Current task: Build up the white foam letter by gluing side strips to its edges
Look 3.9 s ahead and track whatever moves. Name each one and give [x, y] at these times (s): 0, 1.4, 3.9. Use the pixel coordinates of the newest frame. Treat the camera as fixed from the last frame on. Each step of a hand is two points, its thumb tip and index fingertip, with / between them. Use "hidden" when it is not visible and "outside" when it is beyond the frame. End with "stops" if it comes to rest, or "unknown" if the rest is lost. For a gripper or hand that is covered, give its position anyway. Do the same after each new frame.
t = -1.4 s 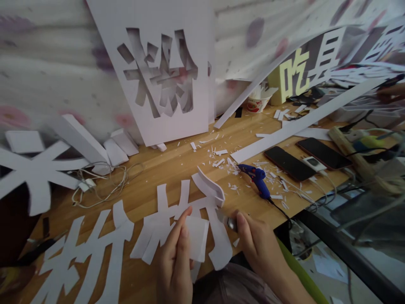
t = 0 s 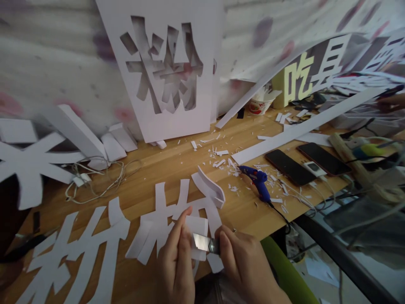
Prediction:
small white foam piece: [197, 234] [203, 241] [180, 166]
yellow and black utility knife: [211, 246] [219, 238] [237, 195]
left hand: [184, 224]/[188, 211] [190, 229]/[195, 215] [178, 168]/[178, 169]
right hand: [219, 233]/[217, 252] [230, 225]/[228, 238] [221, 197]/[223, 188]

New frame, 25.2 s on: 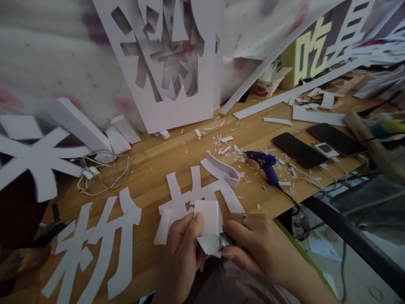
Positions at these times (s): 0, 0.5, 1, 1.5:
small white foam piece: [207, 219] [206, 224] [214, 203] [209, 204]
yellow and black utility knife: [221, 242] [243, 191] [241, 226] [242, 214]
left hand: [202, 211]/[200, 238] [204, 213]/[195, 252] [219, 205]/[213, 200] [212, 198]/[211, 204]
right hand: [223, 253]/[228, 245] [238, 196]/[237, 203] [220, 201]/[224, 213] [221, 207]/[224, 216]

